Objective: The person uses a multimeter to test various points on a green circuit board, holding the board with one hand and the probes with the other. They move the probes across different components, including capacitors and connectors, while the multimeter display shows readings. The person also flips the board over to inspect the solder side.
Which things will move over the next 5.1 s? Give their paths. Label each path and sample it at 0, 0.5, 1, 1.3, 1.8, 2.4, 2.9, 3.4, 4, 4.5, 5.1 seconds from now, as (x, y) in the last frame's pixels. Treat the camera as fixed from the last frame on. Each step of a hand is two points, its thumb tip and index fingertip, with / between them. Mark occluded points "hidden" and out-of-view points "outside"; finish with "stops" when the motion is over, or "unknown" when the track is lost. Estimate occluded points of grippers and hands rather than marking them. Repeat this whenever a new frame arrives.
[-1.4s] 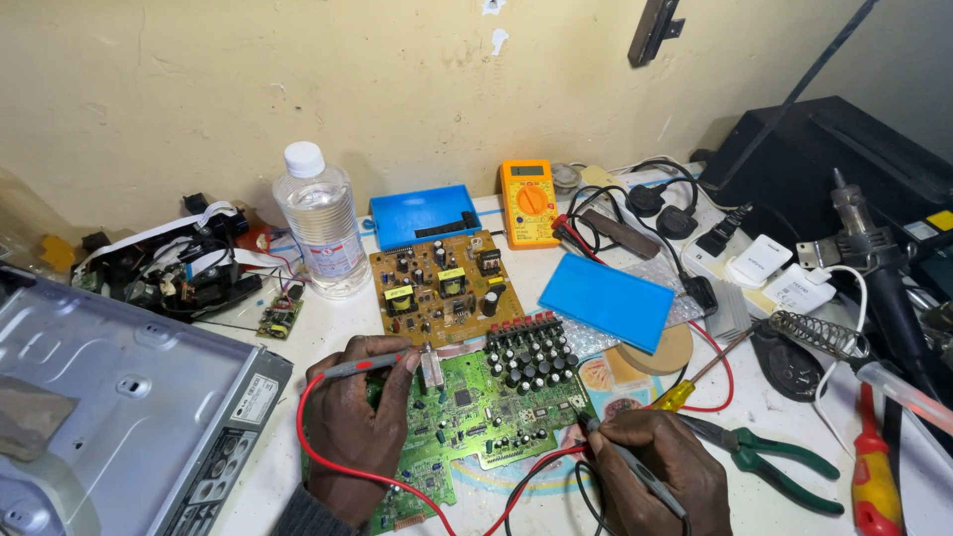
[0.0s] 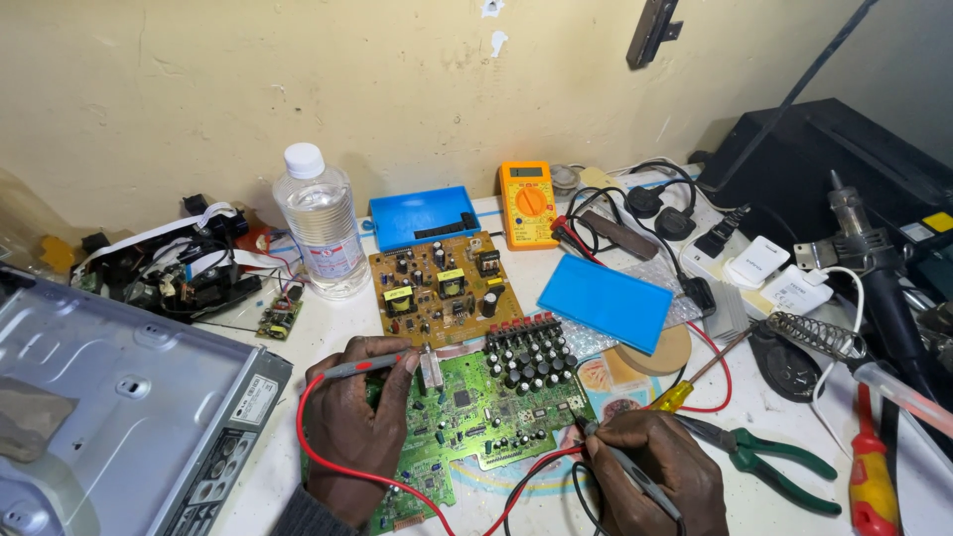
green circuit board: (465, 415) (465, 415) (465, 415) (466, 419) (464, 420) (480, 407) (482, 437) (491, 444) (491, 447) (489, 450) (490, 439)
red-tipped multimeter probe with red lead: (360, 365) (366, 364) (365, 332) (375, 328) (372, 330) (407, 348) (405, 363) (386, 398) (369, 408) (363, 416) (361, 394)
black-tipped multimeter probe with black lead: (630, 469) (642, 372) (615, 431) (603, 436) (595, 434) (634, 395) (624, 379) (632, 374) (630, 372) (630, 376) (644, 376)
left hand: (412, 359)/(410, 347) (415, 359)/(412, 345) (414, 333)/(415, 354) (416, 336)/(412, 351) (421, 333)/(419, 354) (453, 360)/(456, 353) (449, 370)/(453, 374) (461, 411)/(469, 404) (456, 395)/(463, 401) (450, 411)/(485, 394) (420, 343)/(401, 280)
right hand: (594, 434)/(597, 440) (608, 381)/(599, 374) (584, 408)/(573, 396) (571, 420)/(567, 394) (550, 448)/(562, 406) (579, 421)/(610, 363) (576, 413)/(601, 327) (594, 369)/(605, 331) (592, 371)/(605, 332) (591, 373)/(600, 335) (606, 368)/(619, 325)

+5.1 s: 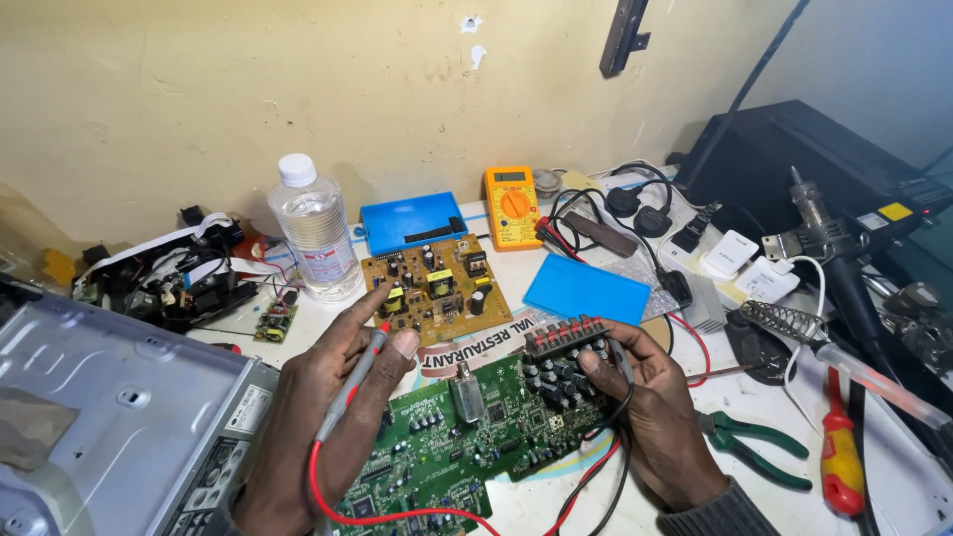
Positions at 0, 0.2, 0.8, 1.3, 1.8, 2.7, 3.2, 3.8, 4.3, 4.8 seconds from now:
green circuit board: (479, 427) (480, 424) (481, 424) (481, 424) (480, 423) (470, 427) (465, 435) (464, 435) (461, 432) (446, 428)
red-tipped multimeter probe with red lead: (354, 384) (337, 417) (348, 391) (388, 355) (433, 356) hidden hidden hidden hidden hidden
black-tipped multimeter probe with black lead: (621, 362) (622, 360) (626, 361) (623, 361) (621, 363) (615, 369) (609, 372) (608, 370) (602, 363) (634, 353)
left hand: (408, 334)/(390, 279) (395, 356)/(430, 337) (380, 384)/(424, 324) (394, 361)/(393, 284) (436, 395)/(459, 360) (435, 376)/(451, 358) (442, 387)/(447, 365) (437, 380)/(449, 371) (435, 379)/(447, 367) (419, 373)/(431, 376)
right hand: (585, 355)/(598, 317) (588, 356)/(602, 318) (590, 357)/(606, 321) (588, 358)/(606, 322) (586, 361)/(602, 322) (577, 365)/(593, 324) (572, 371)/(586, 326) (572, 370)/(584, 326) (564, 364)/(577, 320) (608, 339)/(592, 303)

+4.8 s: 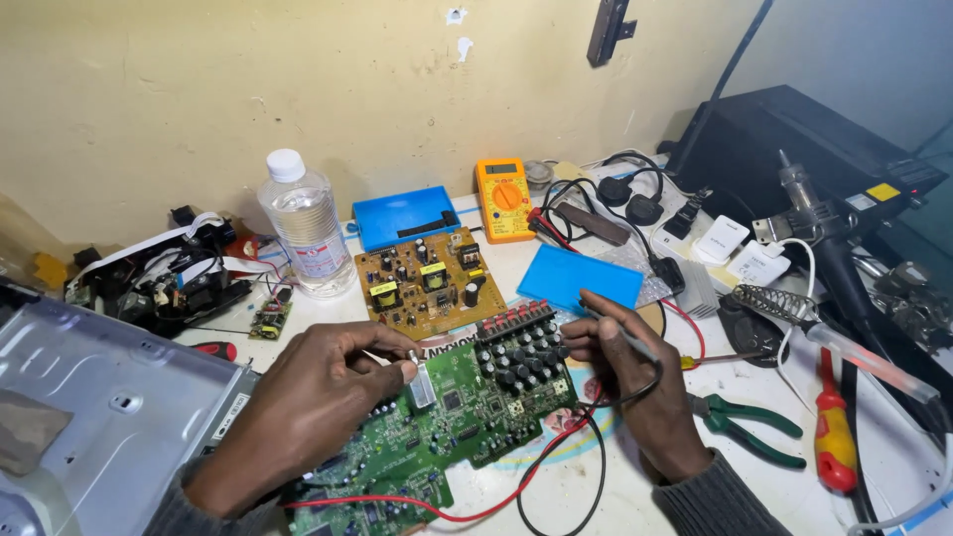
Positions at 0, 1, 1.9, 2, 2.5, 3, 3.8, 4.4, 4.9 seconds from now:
green circuit board: (444, 417) (441, 450) (458, 431) (474, 436) (528, 461) (513, 421) (502, 365) (474, 344) (492, 320)
red-tipped multimeter probe with red lead: hidden (348, 485) (393, 475) (419, 484) (490, 509) (480, 506) (560, 468) hidden hidden
black-tipped multimeter probe with black lead: (628, 338) (593, 316) (581, 324) (583, 335) (578, 337) (606, 327) (715, 287) (474, 390) (470, 342)
left hand: (414, 363)/(427, 366) (389, 428)/(384, 428) (407, 418)/(394, 426) (427, 432)/(420, 432) (490, 485)/(469, 477) (473, 478)/(424, 426) (495, 438)/(487, 417) (485, 438)/(463, 371) (508, 367)/(477, 333)
right hand: (603, 324)/(586, 290) (544, 333)/(545, 337) (548, 330)/(539, 329) (543, 337)/(547, 333) (537, 333)/(541, 327) (566, 320)/(560, 304) (703, 276)/(673, 255) (428, 383)/(424, 363) (433, 333)/(437, 312)

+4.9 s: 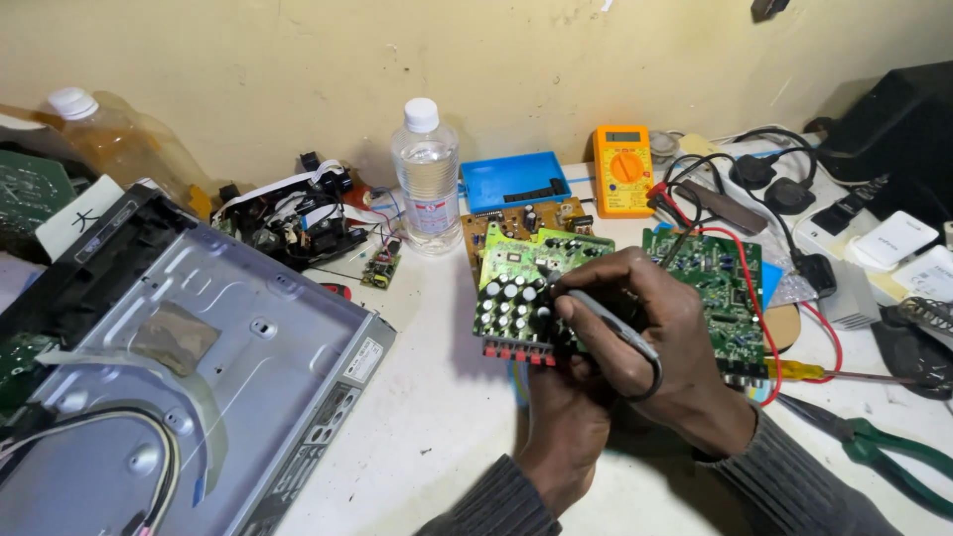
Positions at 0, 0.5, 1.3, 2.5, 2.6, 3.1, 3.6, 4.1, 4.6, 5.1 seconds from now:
green circuit board: (618, 298) (623, 295) (621, 302) (614, 317) (616, 318) (628, 329) (626, 316) (620, 310) (620, 314) (625, 317)
red-tipped multimeter probe with red lead: hidden hidden (713, 365) (727, 397) (759, 400) (745, 286) (743, 262) (743, 262) (729, 268) outside
black-tipped multimeter probe with black lead: (608, 317) (626, 304) (740, 368) (784, 430) (832, 431) (946, 215) (700, 364) (708, 369) (714, 378) (729, 386)
left hand: (632, 350)/(599, 309) (658, 352)/(617, 291) (667, 356)/(659, 347) (644, 360)/(642, 371) (646, 363)/(634, 357) (653, 375)/(642, 379) (659, 377)/(635, 352) (653, 365)/(635, 339) (652, 369)/(609, 330) (650, 371)/(559, 308)
right hand: (568, 303)/(572, 282) (587, 293)/(591, 278) (678, 370)/(685, 352) (759, 417)/(776, 403) (778, 423)/(817, 408) outside/(928, 174) (717, 375)/(702, 353) (707, 376)/(701, 364) (738, 278)/(727, 270) outside

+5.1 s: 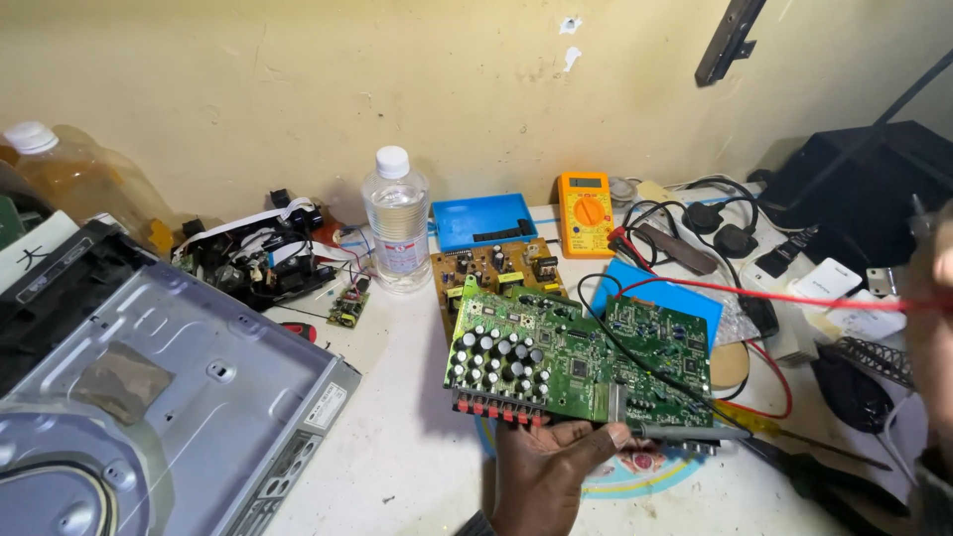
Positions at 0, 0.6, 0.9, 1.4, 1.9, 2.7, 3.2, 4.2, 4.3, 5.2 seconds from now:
red-tipped multimeter probe with red lead: (926, 246) (613, 334) (596, 343) (586, 338) (583, 337) (578, 339) (583, 338) (587, 354) (587, 355) (590, 362)
black-tipped multimeter probe with black lead: (688, 432) (716, 426) (704, 420) (705, 425) (709, 421) (713, 426) (711, 425) (713, 432) stops
left hand: (614, 419)/(528, 353) (607, 442)/(577, 372) (601, 450)/(597, 381) (607, 448)/(581, 411) (615, 446)/(588, 384) (592, 452)/(568, 434) (617, 432)/(546, 369) (598, 453)/(589, 394) (603, 446)/(579, 371) (610, 448)/(588, 375)
right hand: outside (597, 333)/(568, 318) (556, 344)/(557, 330) (561, 344)/(556, 331) (565, 339)/(559, 334) (558, 337)/(550, 334) (560, 337)/(549, 332) (554, 353)/(553, 341) stops

